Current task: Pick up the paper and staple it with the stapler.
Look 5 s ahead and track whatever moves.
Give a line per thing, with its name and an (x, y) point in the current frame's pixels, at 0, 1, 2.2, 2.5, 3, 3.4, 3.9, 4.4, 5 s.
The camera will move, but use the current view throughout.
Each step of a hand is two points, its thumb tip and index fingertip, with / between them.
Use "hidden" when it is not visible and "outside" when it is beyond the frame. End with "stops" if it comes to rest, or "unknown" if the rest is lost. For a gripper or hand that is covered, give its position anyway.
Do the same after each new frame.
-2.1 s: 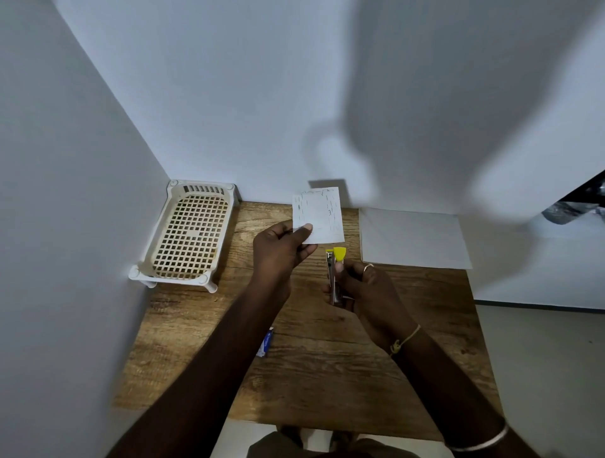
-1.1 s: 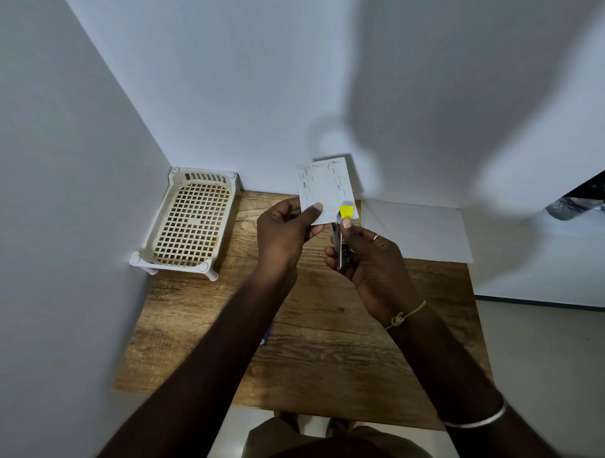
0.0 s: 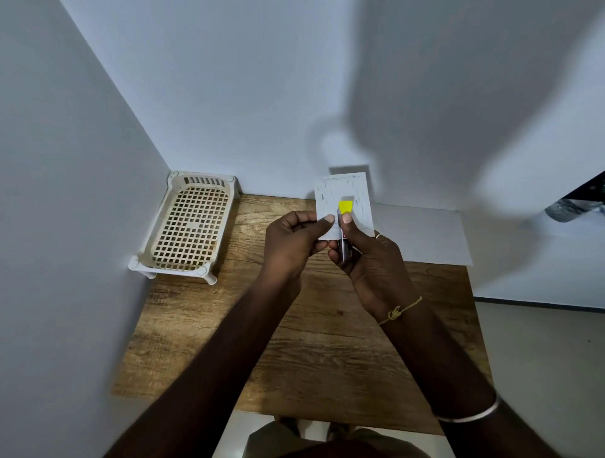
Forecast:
small white stapled paper: (343, 205) (345, 207) (347, 207) (349, 212) (351, 222) (351, 215) (345, 217) (339, 219) (339, 223)
metal stapler with yellow tips: (345, 233) (346, 237) (350, 239) (354, 245) (356, 258) (355, 252) (354, 256) (352, 275) (362, 307)
left hand: (330, 221)/(325, 222) (332, 226)/(328, 227) (343, 212)/(343, 218) (347, 218)/(346, 227) (349, 228)/(347, 237) (335, 220)/(341, 238) (329, 226)/(331, 237) (325, 226)/(328, 236) (325, 228)/(325, 239)
right hand: (344, 219)/(335, 221) (342, 224)/(339, 226) (340, 226)/(340, 230) (344, 230)/(345, 228) (345, 238)/(345, 241) (347, 235)/(345, 230) (347, 240)/(341, 237) (346, 262)/(342, 261) (355, 313)/(356, 299)

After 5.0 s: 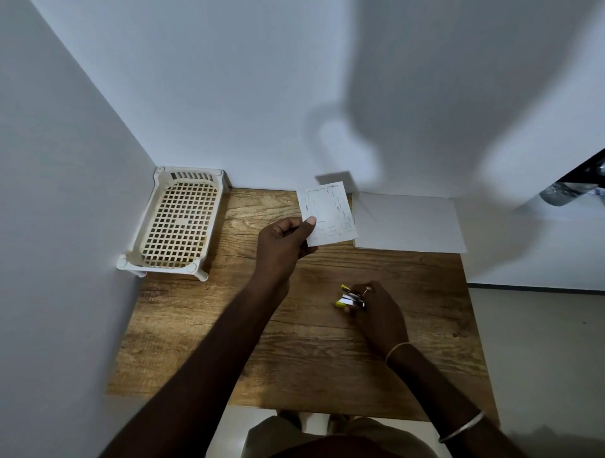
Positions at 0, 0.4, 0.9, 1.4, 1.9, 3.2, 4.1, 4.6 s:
small white stapled paper: (327, 214) (328, 216) (329, 217) (329, 216) (332, 214) (327, 246) (315, 260) (317, 257)
metal stapler with yellow tips: (352, 299) (352, 304) (352, 304) (354, 270) stops
left hand: (313, 220)/(313, 231) (312, 222)/(315, 231) (314, 223)/(317, 231) (313, 222)/(315, 231) (315, 219)/(317, 229) (307, 251)/(307, 250) (300, 265)/(297, 260) (307, 294)/(311, 270)
right hand: (348, 305)/(349, 291) (351, 313)/(351, 295) (353, 317)/(351, 297) (349, 278)/(351, 265) (355, 215)/(350, 216) (342, 249)/(349, 251) (328, 268)/(333, 272) (319, 300)/(320, 281)

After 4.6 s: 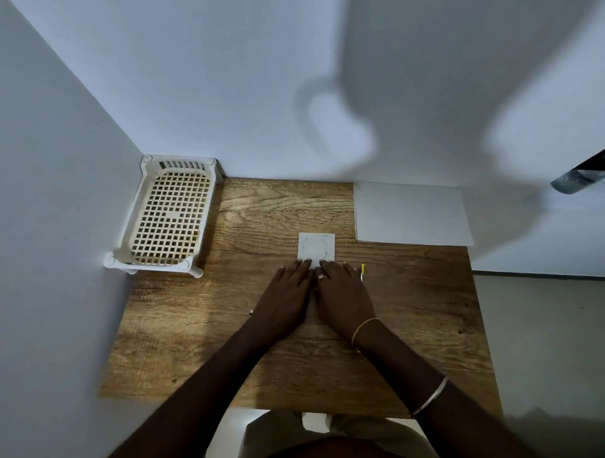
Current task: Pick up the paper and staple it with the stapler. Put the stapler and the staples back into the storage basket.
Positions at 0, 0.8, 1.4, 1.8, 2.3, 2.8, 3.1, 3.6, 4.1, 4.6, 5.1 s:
small white stapled paper: (317, 252) (319, 217) (321, 198) stops
metal stapler with yellow tips: (362, 275) (362, 275) (362, 275) (362, 275) (362, 275) (362, 275) (366, 318) (364, 313) (351, 301) (347, 298) (343, 297)
left hand: (306, 291)/(311, 266) (314, 254)/(314, 229) (317, 233)/(316, 209) (317, 231)/(315, 208) (319, 245)/(323, 217) (337, 295)/(335, 277) (359, 334)/(344, 308) (362, 350)/(348, 327) (337, 316)/(337, 279) (335, 308)/(341, 287) (335, 310)/(338, 283)
right hand: (320, 297)/(321, 277) (319, 253)/(319, 230) (322, 237)/(322, 210) (322, 236)/(322, 210) (338, 233)/(336, 213) (355, 275)/(356, 258) (356, 288)/(362, 277) (354, 290)/(360, 283) (357, 297)/(350, 285) (355, 307)/(347, 293) (353, 306)/(347, 290)

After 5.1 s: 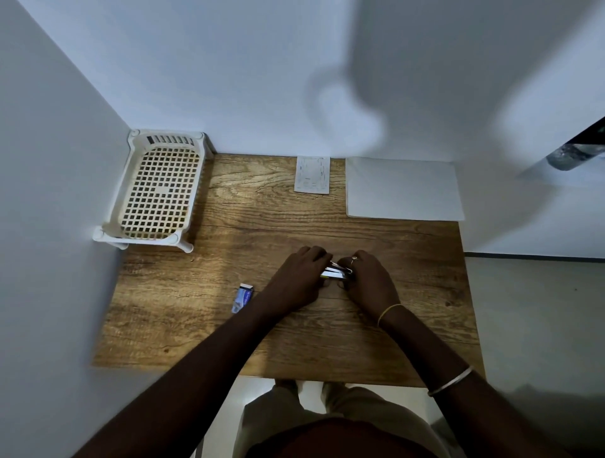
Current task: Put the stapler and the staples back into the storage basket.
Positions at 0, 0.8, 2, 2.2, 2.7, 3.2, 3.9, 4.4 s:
metal stapler with yellow tips: (334, 272) (352, 270) stops
left hand: (324, 283)/(327, 257) (275, 291)/(265, 251) (239, 312)/(238, 285) (242, 315)/(238, 283) (246, 314)/(238, 279) (248, 315)/(238, 280) stops
right hand: (342, 279)/(337, 264) (295, 284)/(297, 254) (250, 281)/(246, 284) stops

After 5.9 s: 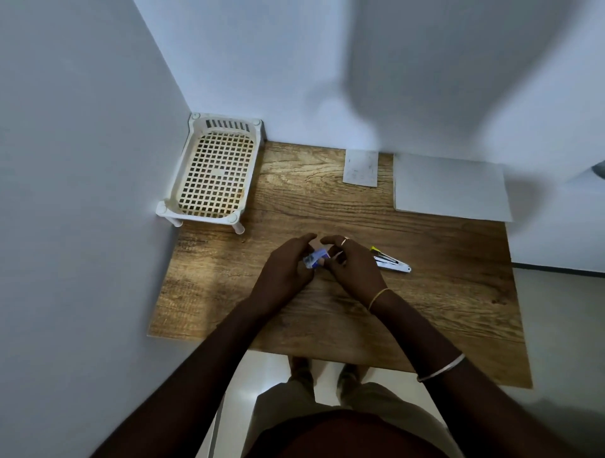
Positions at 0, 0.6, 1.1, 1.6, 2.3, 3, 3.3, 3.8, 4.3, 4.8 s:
metal stapler with yellow tips: (389, 263) hidden hidden hidden hidden hidden hidden (216, 151) (217, 137) (217, 137)
small blue staple box: (317, 258) (391, 260) (392, 262) (391, 265) (326, 214) (226, 139) (222, 141) (220, 137) (215, 166) (216, 172)
left hand: (314, 270)/(313, 234) (385, 261)/(401, 234) (383, 267)/(399, 243) (381, 264)/(397, 239) (314, 218)/(325, 190) (210, 141)/(224, 134) (211, 144)/(222, 131) (208, 142)/(217, 128) (202, 169)/(208, 152) (204, 174)/(208, 157)
right hand: (320, 261)/(321, 244) (392, 266)/(397, 252) (394, 267)/(396, 254) (396, 270)/(392, 256) (328, 221)/(329, 209) (231, 146)/(236, 141) (227, 145)/(232, 139) (225, 140)/(231, 135) (216, 166)/(221, 158) (223, 173)/(222, 163)

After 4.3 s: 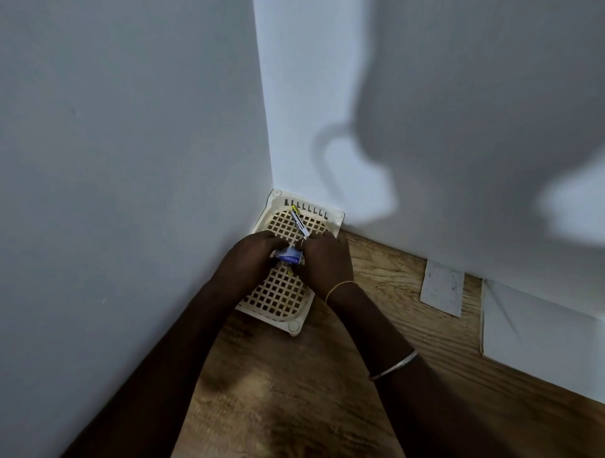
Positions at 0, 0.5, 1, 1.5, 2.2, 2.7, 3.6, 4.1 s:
metal stapler with yellow tips: (302, 229) (302, 229) (302, 229) (302, 229) (300, 244) (305, 235) stops
small blue staple box: (289, 256) (288, 262) (282, 272) (277, 287) (276, 288) (276, 288) (276, 288) (281, 278)
left hand: (276, 257)/(286, 240) (276, 264)/(284, 245) (270, 274)/(280, 255) (263, 291)/(274, 273) (291, 270)/(304, 206) (293, 241)/(306, 209) (275, 252)/(284, 242) (269, 271)/(271, 262)
right hand: (291, 259)/(298, 249) (296, 266)/(296, 254) (285, 279)/(290, 261) (277, 293)/(288, 284) (296, 251)/(300, 240) (307, 242)/(309, 232) (291, 275)/(298, 256) (288, 280)/(291, 271)

